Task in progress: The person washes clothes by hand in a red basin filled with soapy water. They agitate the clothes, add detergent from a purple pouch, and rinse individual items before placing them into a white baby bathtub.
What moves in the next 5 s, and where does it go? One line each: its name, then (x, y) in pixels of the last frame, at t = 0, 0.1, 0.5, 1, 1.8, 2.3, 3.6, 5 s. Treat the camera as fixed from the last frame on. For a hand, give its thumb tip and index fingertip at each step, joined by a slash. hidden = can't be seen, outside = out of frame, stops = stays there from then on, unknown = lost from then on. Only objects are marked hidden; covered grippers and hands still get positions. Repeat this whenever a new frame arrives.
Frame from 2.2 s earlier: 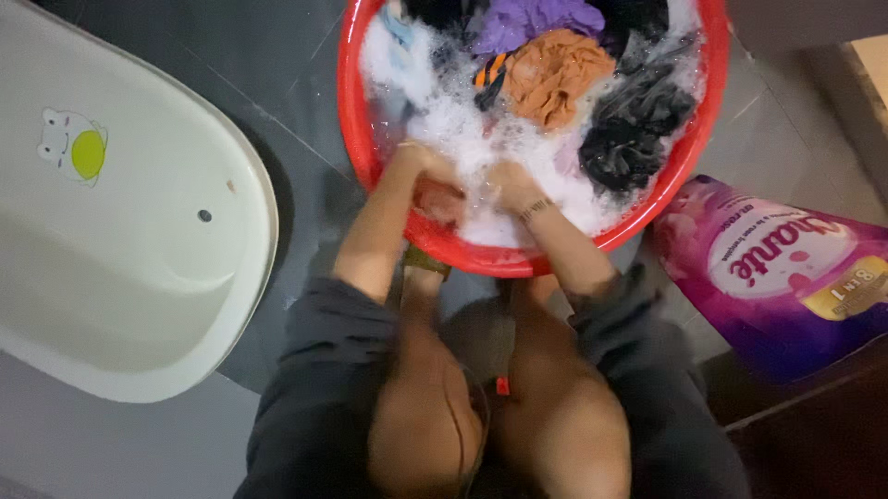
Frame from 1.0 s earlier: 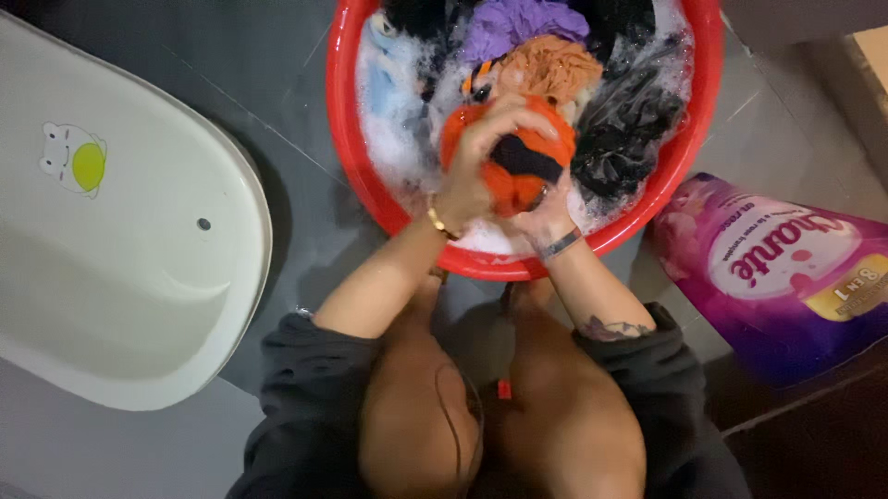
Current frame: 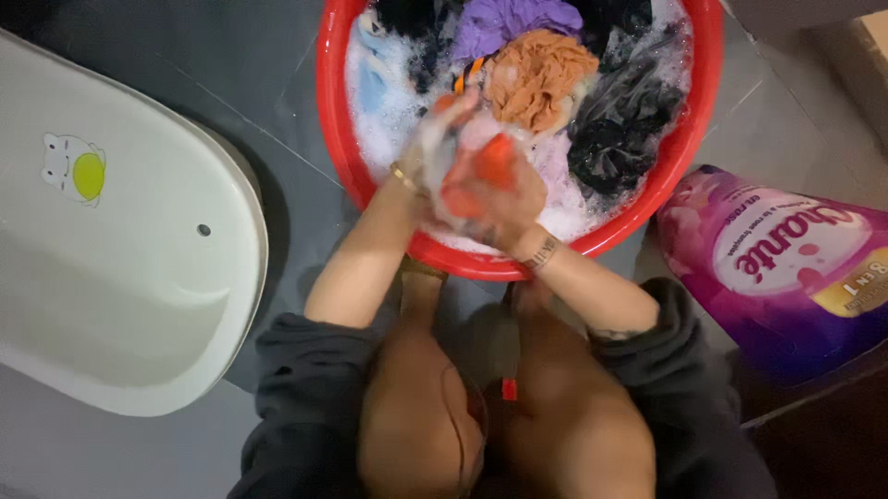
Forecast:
red-orange garment with dark patch: (481, 169) (469, 191) (464, 196) (230, 195) (191, 198) stops
peach-orange garment: (538, 79) (538, 79) (538, 79) (553, 56) (639, 162) (521, 157) (515, 150) (480, 169)
left hand: (480, 99)/(477, 124) (502, 128)/(498, 146) (496, 167)/(480, 184) (128, 162)/(142, 163) (514, 165)/(509, 105) (400, 165)/(401, 161) (456, 154)/(484, 126) (450, 184)/(448, 176)
right hand: (486, 180)/(505, 169) (461, 216)/(473, 213) (438, 255)/(451, 259) (496, 124)/(503, 109) (711, 199)/(787, 162) (605, 172)/(624, 170) (542, 135)/(552, 139) (497, 182)/(492, 175)

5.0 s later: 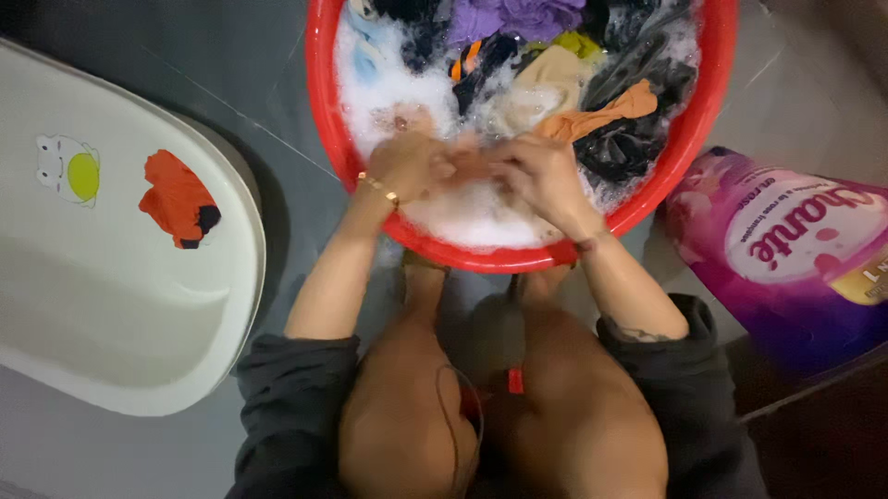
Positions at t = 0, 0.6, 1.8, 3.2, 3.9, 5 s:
peach-orange garment: (479, 159) (501, 191) (525, 152) (478, 141) (475, 135) hidden
left hand: (449, 175)/(447, 167) (470, 210)/(463, 203) (446, 185)/(438, 169) (437, 183)/(418, 187) (476, 111)/(499, 146) (445, 187)/(437, 188)
right hand: (497, 172)/(491, 165) (536, 237)/(539, 217) (474, 174)/(476, 149) (458, 191)/(461, 192) (464, 139)/(461, 161) (468, 193)/(472, 195)

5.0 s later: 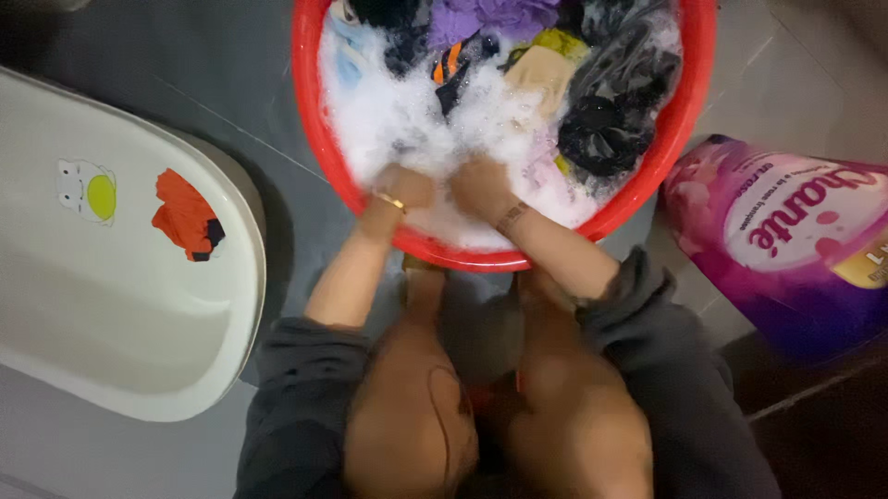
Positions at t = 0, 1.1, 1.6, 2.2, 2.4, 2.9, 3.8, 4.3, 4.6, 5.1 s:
peach-orange garment: hidden (500, 162) (486, 169) (463, 153) (437, 192) (115, 256) (169, 266) stops
yellow-green garment: (555, 43) (555, 43) (555, 43) (555, 43) (555, 43) (555, 43) (516, 82) (487, 124) (490, 140) (509, 166)
beige garment: (538, 79) (538, 79) (538, 79) (538, 79) (538, 79) (526, 84) (536, 120) hidden hidden hidden
left hand: (437, 190)/(429, 191) (529, 199)/(493, 129) (516, 197)/(508, 128) (425, 118)/(439, 134) (419, 132)/(426, 158) (61, 221)/(58, 251) (437, 180)/(425, 181) (480, 162)/(469, 124) (468, 183)/(460, 179) (457, 216)/(425, 190)
right hand: (459, 194)/(463, 196) (506, 109)/(470, 122) (483, 146)/(477, 140) (439, 143)/(458, 161) (411, 177)/(447, 187) (521, 86)/(541, 62) (528, 122)/(530, 134) (550, 118)/(551, 133) (514, 156)/(502, 122) (563, 143)/(575, 153)

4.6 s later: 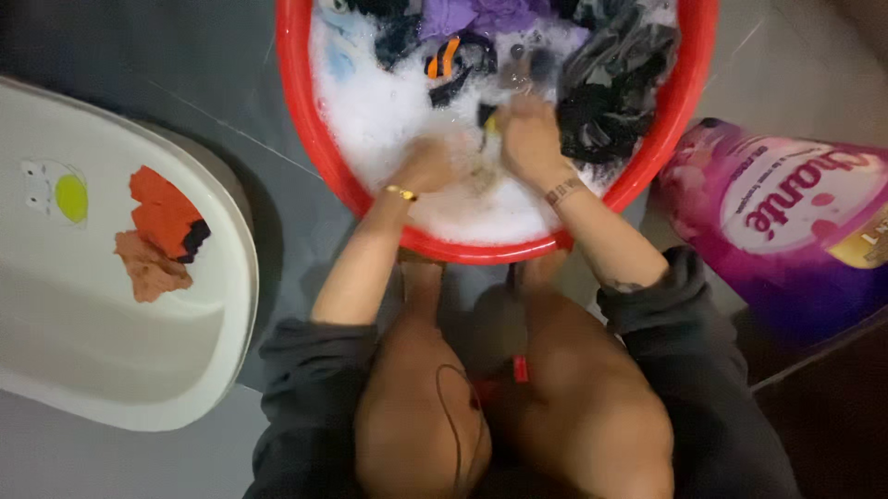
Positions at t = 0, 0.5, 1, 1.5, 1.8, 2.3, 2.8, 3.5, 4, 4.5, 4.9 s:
yellow-green garment: (493, 125) (524, 158) (474, 139) (486, 126) (575, 134) (490, 132) (524, 135) (516, 89) (463, 141) (442, 111) (481, 111)
left hand: (463, 171)/(454, 167) (466, 207)/(431, 180) (450, 179)/(441, 157) (462, 168)/(437, 119) (477, 125)/(486, 100) (504, 171)/(494, 122) (411, 192)/(423, 160) (438, 149)/(431, 157) (460, 118)/(465, 103) (474, 144)/(477, 130) (472, 152)/(449, 99)
right hand: (511, 142)/(499, 106) (573, 127)/(585, 138) (504, 171)/(504, 155) (495, 137)/(494, 124) (668, 170)/(669, 164) (491, 177)/(508, 140) (618, 122)/(640, 108) (522, 129)/(526, 110) (428, 186)/(438, 179) (458, 98)/(497, 111) (511, 148)/(511, 147)

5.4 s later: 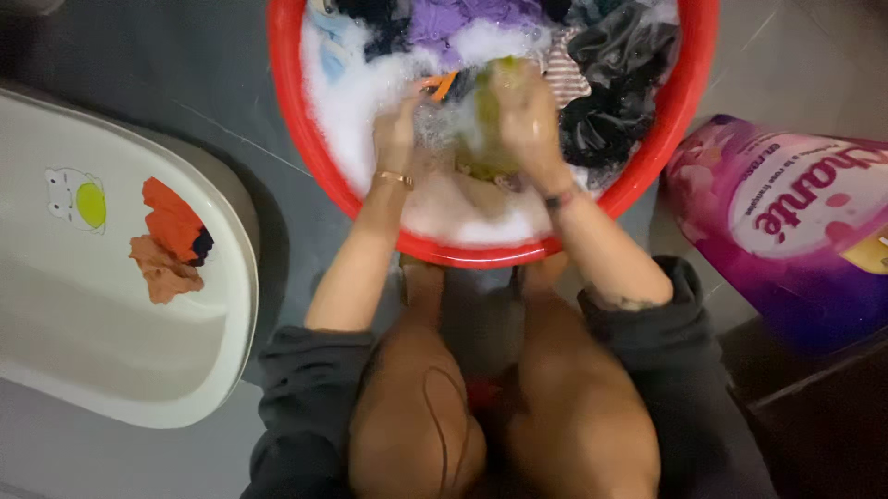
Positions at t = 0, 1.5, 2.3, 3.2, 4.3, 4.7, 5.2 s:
yellow-green garment: (493, 118) (462, 112) (516, 180) (512, 178) (443, 203) (461, 213) (442, 174)
left hand: (424, 92)/(437, 102) (440, 156)/(459, 115) (465, 190)/(468, 175) (492, 232)/(531, 195) (421, 223)/(412, 218) (420, 259)/(406, 222) (380, 210)/(376, 209)
right hand: (494, 86)/(503, 72) (474, 186)/(468, 168) (574, 214)/(569, 209) (539, 192)/(546, 200) (495, 231)/(501, 208) (548, 214)/(555, 204) (510, 185)/(560, 192)

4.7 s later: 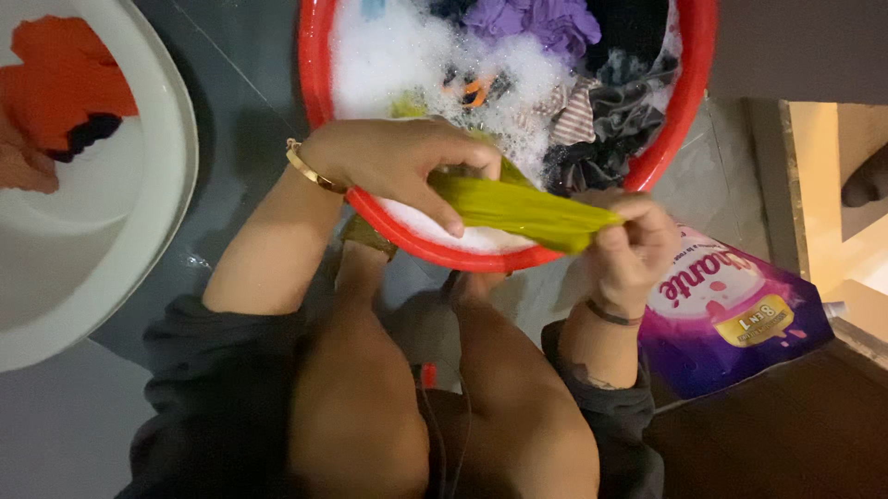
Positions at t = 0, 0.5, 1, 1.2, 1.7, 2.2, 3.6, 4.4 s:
yellow-green garment: (520, 205) (509, 161) (473, 131) (483, 132) (560, 150) (609, 143) (496, 151) (390, 132)
left hand: (461, 237)/(459, 195) (459, 173)/(445, 170) (422, 153)/(410, 151) (423, 153)/(410, 143) (467, 137)/(474, 102) (504, 119)/(548, 106) (496, 124)/(480, 116) (340, 83)/(363, 88)
right hand: (608, 233)/(604, 225) (558, 195)/(585, 216) (495, 183)/(500, 174) (495, 181)/(505, 185) (653, 181)/(649, 192) (735, 154)/(711, 166) (517, 137)/(517, 147) (486, 158)/(504, 142)

